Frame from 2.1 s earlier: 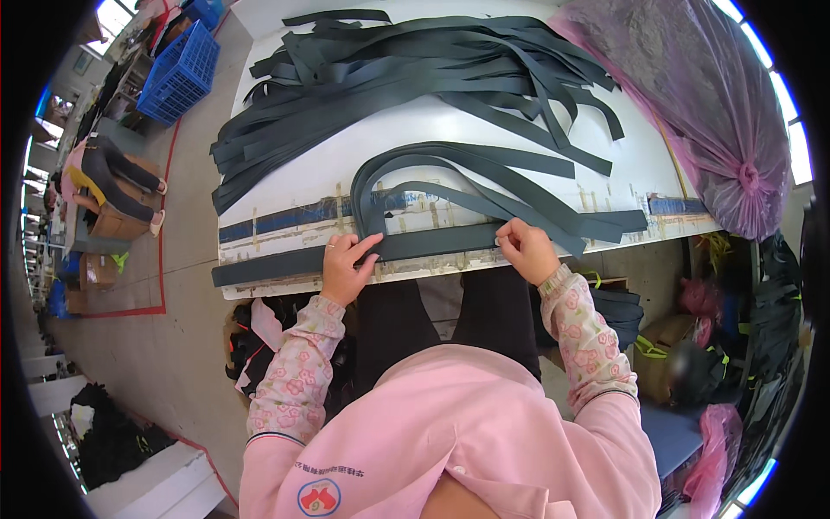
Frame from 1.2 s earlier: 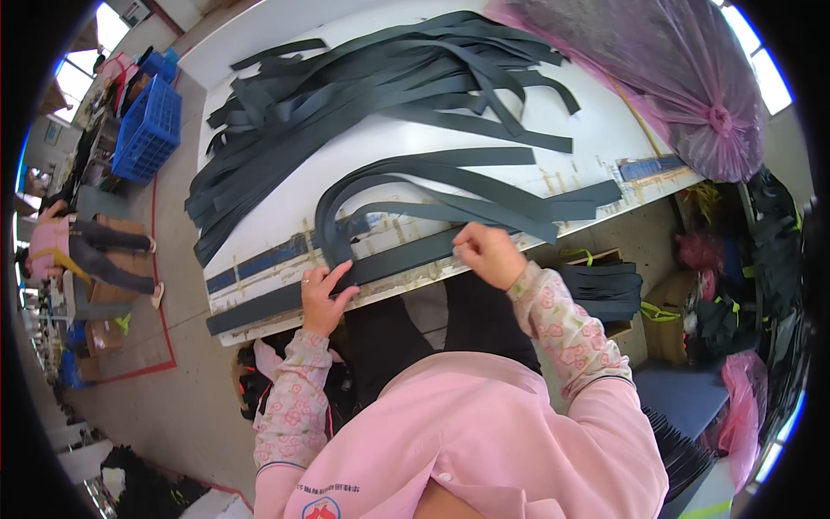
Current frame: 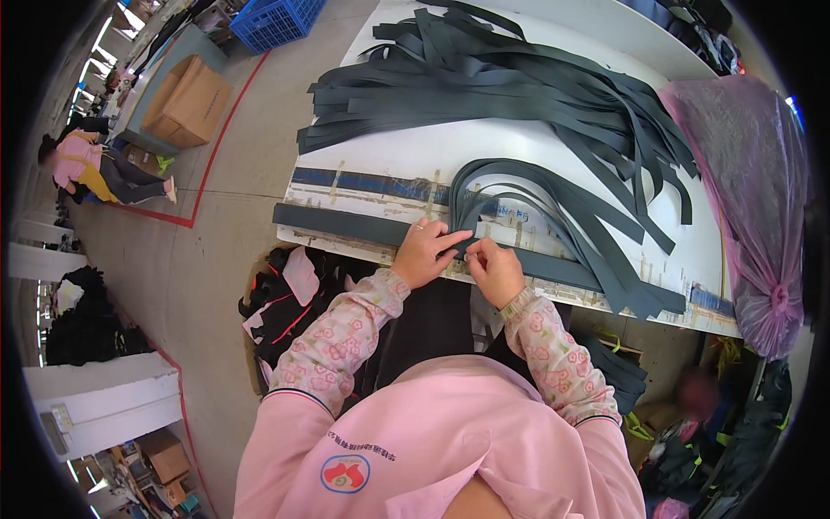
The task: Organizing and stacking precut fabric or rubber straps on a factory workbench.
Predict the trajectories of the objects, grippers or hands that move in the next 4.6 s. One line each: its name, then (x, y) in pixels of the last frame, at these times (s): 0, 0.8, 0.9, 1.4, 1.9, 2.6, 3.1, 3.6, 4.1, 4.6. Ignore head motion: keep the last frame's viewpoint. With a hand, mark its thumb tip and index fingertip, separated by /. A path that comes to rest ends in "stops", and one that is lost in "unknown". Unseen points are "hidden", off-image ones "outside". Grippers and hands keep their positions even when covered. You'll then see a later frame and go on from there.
stack of dark green straps: (464, 231) (475, 246) (478, 247) (479, 247) (474, 239) (471, 233) (468, 228) (478, 247) (482, 247) (475, 243)
small white chalk piece: (467, 257) (562, 269) (569, 275) (561, 279) (494, 299) (472, 255) (466, 261) (563, 278) (570, 272) (528, 265)
right hand: (471, 259)/(473, 254) (563, 266)/(564, 266) (573, 274)/(574, 273) (563, 280)/(566, 280) (505, 294)/(498, 273) (474, 257)/(476, 253) (474, 259)/(476, 255) (569, 279)/(571, 278) (570, 275)/(570, 273) (498, 239)/(504, 213)

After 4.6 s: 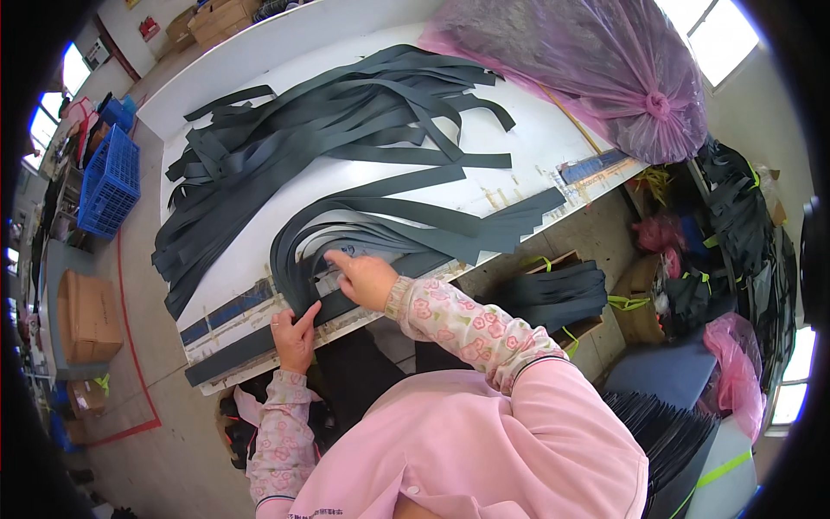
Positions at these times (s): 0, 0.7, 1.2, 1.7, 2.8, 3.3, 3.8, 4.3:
stack of dark green straps: (331, 298) (316, 290) (338, 299) (337, 298) (318, 292) (336, 299) stops
small white chalk piece: (385, 282) (332, 312) (421, 262) (422, 268) (333, 314) (382, 281) (424, 272) (387, 324)
left hand: (312, 319)/(314, 301) (325, 316)/(324, 295) (327, 319)/(325, 297) (326, 320)/(321, 299) (326, 316)/(326, 294) (326, 316)/(328, 295) (331, 324)/(323, 299) (321, 318)/(320, 300)
right hand: (344, 282)/(333, 259) (334, 312)/(335, 309) (422, 257)/(424, 257) (425, 267)/(427, 264) (336, 314)/(337, 310) (384, 280)/(386, 277) (428, 270)/(430, 267) (391, 315)/(379, 303)

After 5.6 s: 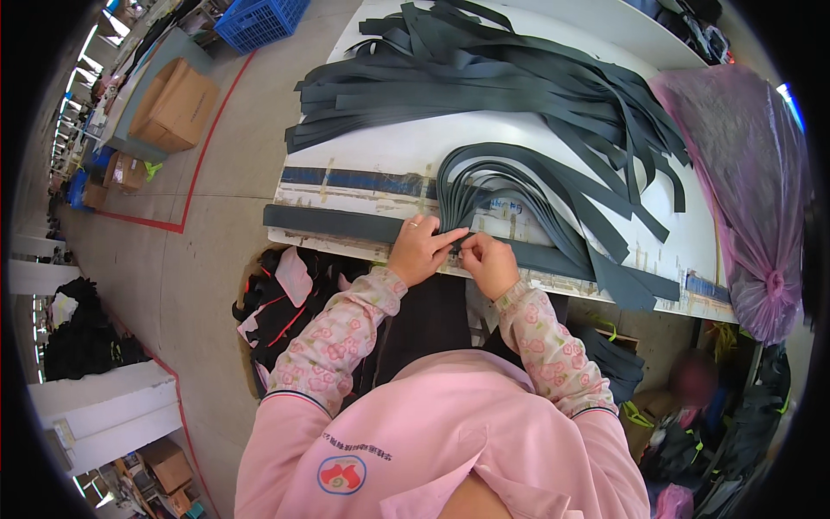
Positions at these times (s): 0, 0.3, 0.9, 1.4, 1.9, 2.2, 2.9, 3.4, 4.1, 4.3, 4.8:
stack of dark green straps: (458, 223) (473, 241) (473, 241) (472, 239) (461, 215) (458, 221) (471, 242) (473, 241) (479, 239) (473, 238) (459, 214)
small white chalk piece: (460, 253) (561, 263) (555, 267) (499, 276) (474, 259) (459, 249) (508, 251) (556, 269) (553, 261) (479, 289) (469, 268)
right hand: (470, 251)/(472, 248) (563, 262)/(565, 263) (558, 267)/(561, 265) (504, 279)/(500, 266) (467, 242)/(469, 235) (463, 250)/(465, 247) (513, 249)/(512, 248) (560, 271)/(563, 268) (552, 265)/(553, 261) (486, 285)/(481, 266) (470, 240)/(473, 231)

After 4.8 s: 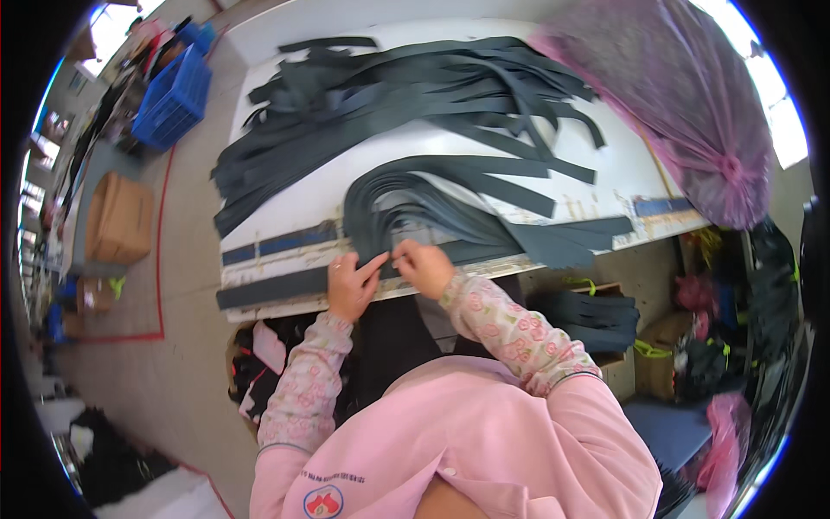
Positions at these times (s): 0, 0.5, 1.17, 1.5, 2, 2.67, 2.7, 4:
stack of dark green straps: (377, 243) (379, 249) (400, 261) (401, 262) (401, 258) (393, 249) (388, 249) (399, 261)
small white chalk piece: (405, 288) (390, 273) (489, 252) (490, 255) (490, 252) (421, 268) (423, 268) (494, 251)
right hand: (396, 262)/(396, 253) (392, 275)/(394, 270) (492, 250)/(494, 248) (495, 255)/(497, 252) (493, 251)/(495, 248) (426, 269)/(416, 241) (421, 264)/(412, 237) (496, 249)/(497, 247)

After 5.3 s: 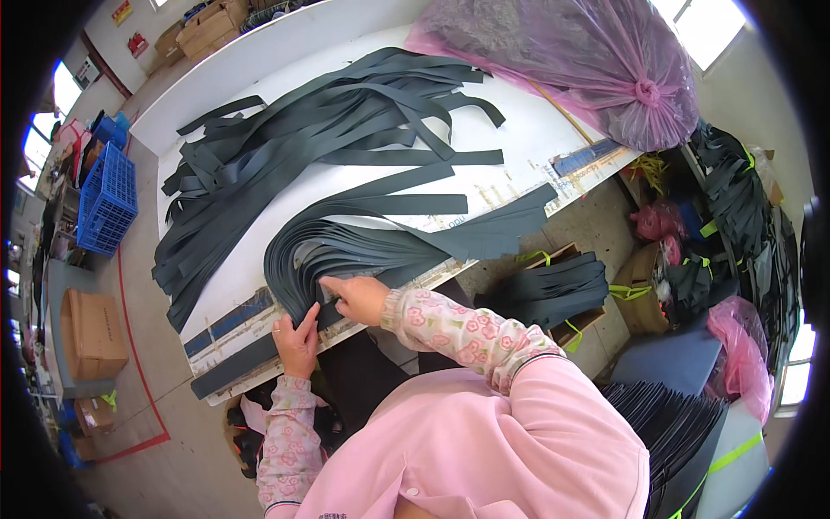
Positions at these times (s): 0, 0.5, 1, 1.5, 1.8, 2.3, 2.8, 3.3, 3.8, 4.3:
stack of dark green straps: (318, 296) (315, 299) (326, 299) (339, 304) (338, 305) (328, 307) (323, 295) (317, 297) (339, 304) (339, 305)
small white chalk piece: hidden (335, 321) (361, 304) (421, 271) (420, 274) (380, 294) (341, 313) (332, 320) (424, 266) (420, 271)
right hand: (338, 309)/(324, 286) (337, 319)/(339, 316) (363, 300)/(365, 298) (425, 271)/(427, 266) (423, 271)/(424, 267) (360, 321)/(344, 302) (343, 312)/(342, 307) (338, 318)/(338, 314) (428, 263)/(430, 261) (424, 271)/(425, 266)

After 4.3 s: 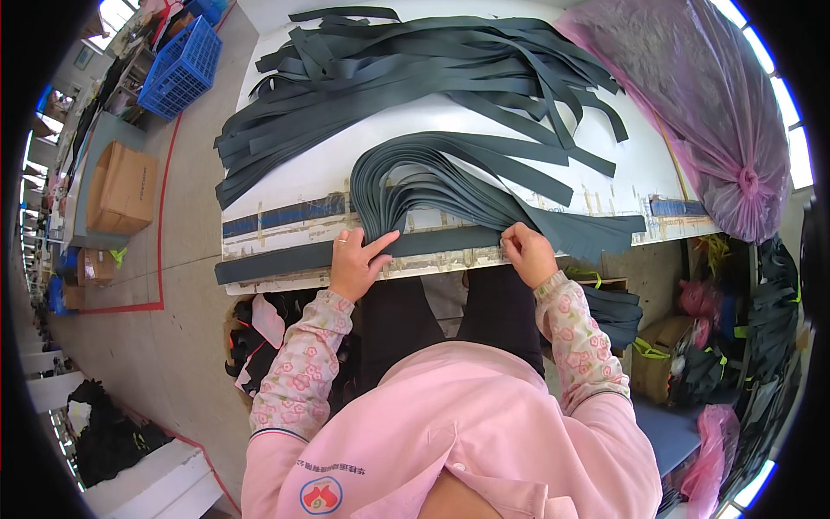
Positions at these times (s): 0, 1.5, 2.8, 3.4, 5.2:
stack of dark green straps: (412, 240) (392, 227) (411, 239) (408, 240) (765, 337)
small white chalk piece: (503, 241) (406, 253) (502, 242) (493, 243) (571, 300)
left hand: (388, 259)/(398, 235) (387, 253)/(402, 236) (389, 261)/(398, 239) (384, 257)/(395, 238) (668, 184)/(641, 174)
right hand: (508, 243)/(510, 239) (403, 255)/(406, 251) (507, 242)/(510, 239) (500, 243)/(499, 242) unknown

